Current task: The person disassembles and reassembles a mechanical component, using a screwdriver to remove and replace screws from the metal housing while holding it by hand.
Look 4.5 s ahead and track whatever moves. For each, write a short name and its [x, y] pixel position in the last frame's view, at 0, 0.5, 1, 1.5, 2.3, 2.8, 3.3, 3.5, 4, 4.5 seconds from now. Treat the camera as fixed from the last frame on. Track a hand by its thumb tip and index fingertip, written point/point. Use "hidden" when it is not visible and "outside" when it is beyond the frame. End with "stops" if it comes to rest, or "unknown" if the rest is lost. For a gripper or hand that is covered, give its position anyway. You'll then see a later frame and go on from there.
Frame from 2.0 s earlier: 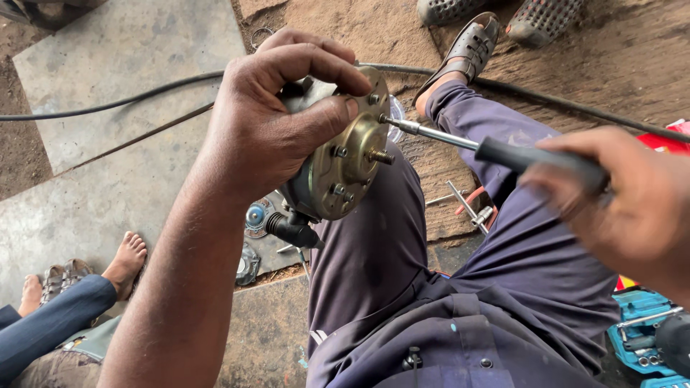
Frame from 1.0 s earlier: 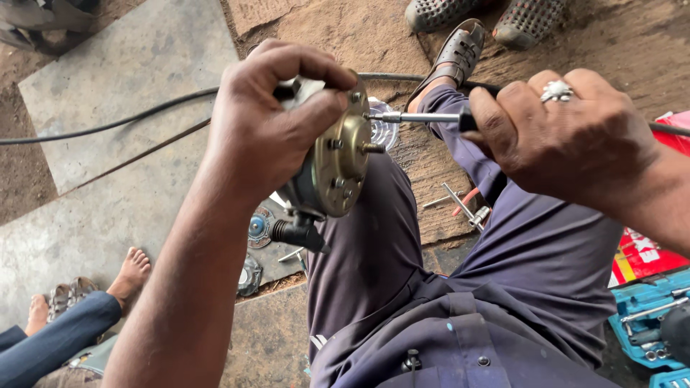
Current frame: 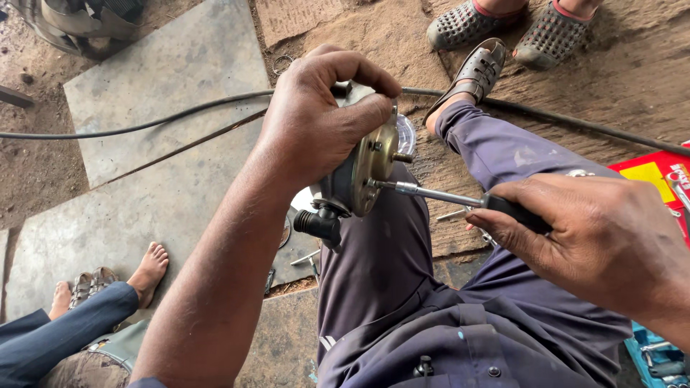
round metal housing with brass cover: [362, 162] [361, 160] [359, 158] [360, 159] [353, 184] [351, 182] [355, 168] [357, 166] [360, 160] [360, 158]
black-handled socket screwdriver: [491, 204] [485, 212] [487, 224] [484, 221] [481, 215] [476, 214] [474, 219] [479, 214] [479, 222] [475, 224]
left hand: [389, 108]/[390, 91] [392, 104]/[391, 94] [384, 102]/[388, 90] [380, 104]/[386, 89] [379, 132]/[379, 111] [370, 128]/[371, 113] [376, 116]/[377, 105] [378, 111]/[379, 100] [381, 106]/[385, 94] [380, 102]/[385, 92]
right hand: [472, 230]/[500, 204] [507, 243]/[508, 203] [505, 250]/[516, 222] [495, 248]/[515, 218] [497, 194]/[496, 162] [481, 188]/[475, 184] [505, 240]/[535, 186] [539, 233]/[550, 196] [537, 250]/[551, 202] [520, 273]/[541, 216]

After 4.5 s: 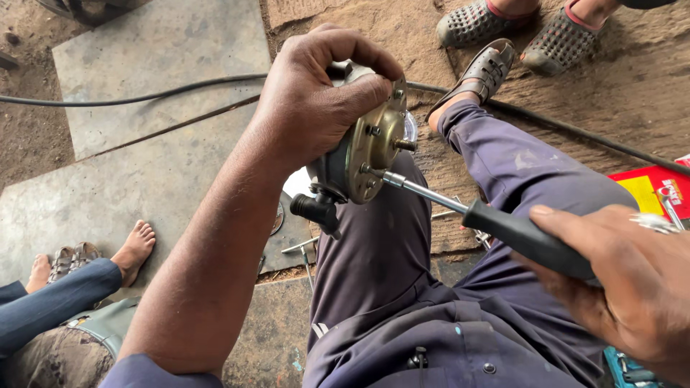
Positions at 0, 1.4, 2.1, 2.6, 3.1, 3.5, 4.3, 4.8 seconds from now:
round metal housing with brass cover: [361, 143] [367, 130] [383, 137] [368, 124] [372, 126] [368, 128] stops
black-handled socket screwdriver: [479, 216] [483, 186] [479, 190] [498, 175] [493, 177] [490, 176] [492, 169] [488, 178]
left hand: [386, 85]/[392, 76] [391, 68]/[400, 63] [414, 91]/[424, 73] [373, 79]/[382, 60] [375, 85]/[384, 65] [365, 89]/[376, 70] [354, 92]/[365, 74] [358, 93]/[367, 76]
right hand: [524, 268]/[547, 210] [487, 217]/[511, 168] [485, 198]/[508, 216] [478, 184]/[517, 186] [474, 191]/[514, 188] [483, 198]/[518, 175] [518, 174]/[520, 161] [514, 182]/[524, 171]

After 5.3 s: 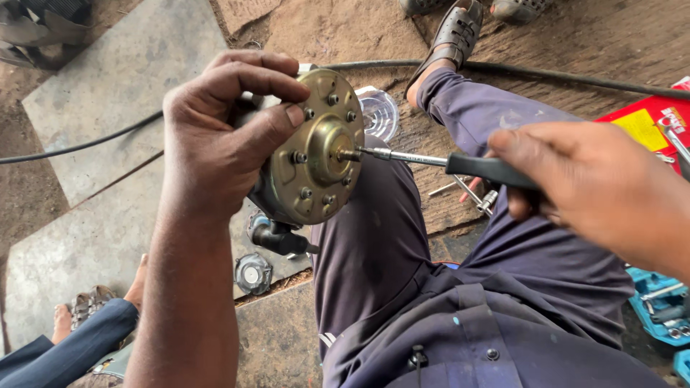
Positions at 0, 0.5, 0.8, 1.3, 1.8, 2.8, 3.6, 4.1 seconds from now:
left hand: [292, 116]/[297, 96] [295, 114]/[296, 98] [295, 115]/[295, 101] [291, 119]/[296, 99] [296, 116]/[299, 102] [297, 115]/[300, 96] [297, 113]/[304, 96] [308, 108]/[312, 91]
right hand: [488, 191]/[506, 144] [486, 191]/[512, 139] [490, 192]/[518, 141] [494, 197]/[515, 141] [492, 165]/[503, 147] [491, 183]/[502, 156] [486, 164]/[508, 133] [458, 169]/[507, 173]

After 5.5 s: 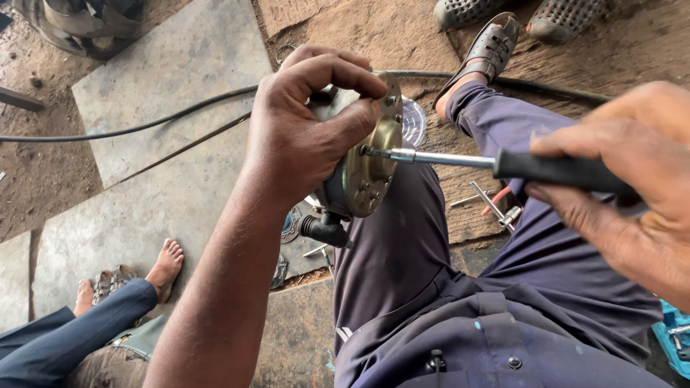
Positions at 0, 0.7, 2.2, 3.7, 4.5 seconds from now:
black-handled socket screwdriver: [507, 165] [502, 168] [488, 181] [489, 186] [511, 178]
left hand: [370, 108]/[374, 95] [370, 113]/[377, 100] [363, 112]/[365, 100] [377, 118]/[375, 100] [382, 121]/[383, 104]
right hand: [531, 204]/[537, 152] [530, 201]/[548, 157] [526, 225]/[543, 169] [513, 220]/[531, 158] [491, 205]/[532, 161]

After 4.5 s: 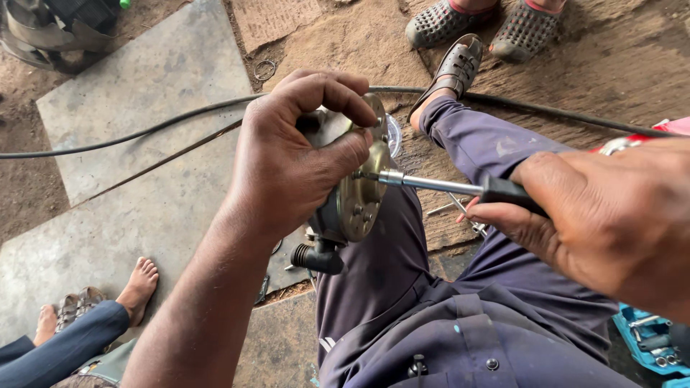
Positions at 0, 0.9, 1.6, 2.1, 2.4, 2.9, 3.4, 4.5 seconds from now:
round metal housing with brass cover: [347, 178] [392, 218] [344, 241] [311, 257] [337, 269] [310, 275] [320, 276] [375, 282]
black-handled socket screwdriver: [493, 191] hidden hidden hidden hidden hidden hidden [394, 266]
chrome sliding T-bar handle: [442, 209] [442, 209] [442, 209] [442, 209] [442, 209] [526, 135] hidden [556, 297]
left hand: [367, 137]/[368, 122] [334, 274]/[355, 237] [402, 223]/[399, 207] [481, 177]/[468, 174] [505, 162]/[493, 163] [459, 170]/[449, 168] [339, 247]/[324, 235] [356, 283]/[352, 262]
right hand: [475, 218]/[511, 174] [284, 342]/[245, 294] [502, 252]/[505, 253] [516, 244]/[507, 236] [539, 220]/[533, 212] [540, 210]/[539, 203] [553, 207]/[554, 198] [605, 269]/[576, 216]

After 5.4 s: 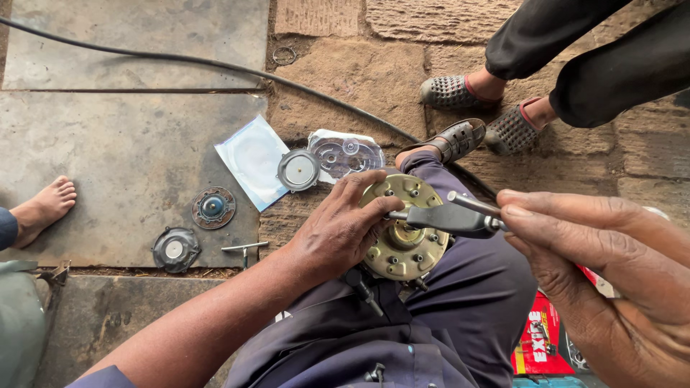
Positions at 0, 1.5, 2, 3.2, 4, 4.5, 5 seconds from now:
round metal housing with brass cover: [401, 232] [462, 124] [392, 198] [432, 197] [414, 204] [403, 201] [409, 199]
black-handled socket screwdriver: [431, 218] [511, 282] [483, 284] [503, 266] [521, 270] [509, 279] [493, 297]
chrome sliding T-bar handle: [485, 213] outside outside outside outside outside outside
left hand: [390, 224]/[398, 202] [438, 206]/[422, 151] [354, 234]/[337, 180] [424, 245]/[396, 170] [408, 260]/[361, 185] [397, 241]/[359, 148] [401, 245]/[356, 136]
right hand: [527, 237]/[512, 213] [538, 326]/[552, 295] [539, 307]/[506, 285] [512, 295]/[529, 259] [547, 286]/[539, 264] [531, 310]/[529, 278] [509, 331]/[523, 288]

